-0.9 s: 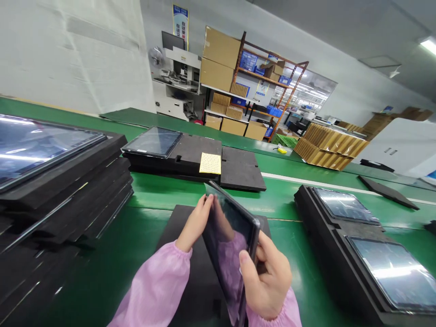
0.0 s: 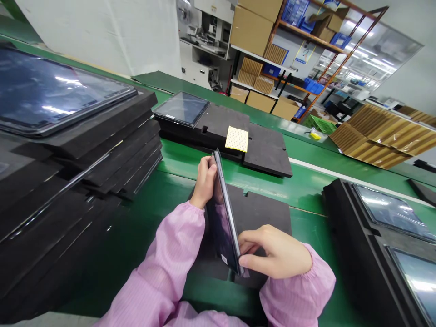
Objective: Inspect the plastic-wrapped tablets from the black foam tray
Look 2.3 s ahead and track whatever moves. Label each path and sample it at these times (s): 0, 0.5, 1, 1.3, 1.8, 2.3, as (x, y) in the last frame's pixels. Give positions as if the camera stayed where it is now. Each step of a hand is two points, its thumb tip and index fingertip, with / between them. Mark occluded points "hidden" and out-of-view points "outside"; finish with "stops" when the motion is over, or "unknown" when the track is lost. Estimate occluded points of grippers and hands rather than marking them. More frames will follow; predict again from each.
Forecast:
plastic-wrapped black tablet: (224, 215) (228, 224) (229, 235) (232, 243) (243, 258) (246, 264)
left hand: (212, 164)/(211, 163) (217, 169)/(216, 162) (220, 179)/(224, 165) (229, 185)/(230, 168) (247, 212)/(259, 184) (254, 228)/(264, 194)
right hand: (239, 262)/(241, 262) (232, 251)/(245, 251) (237, 255)/(242, 261) (235, 250)/(243, 246) (244, 235)/(247, 183) (249, 239)/(250, 190)

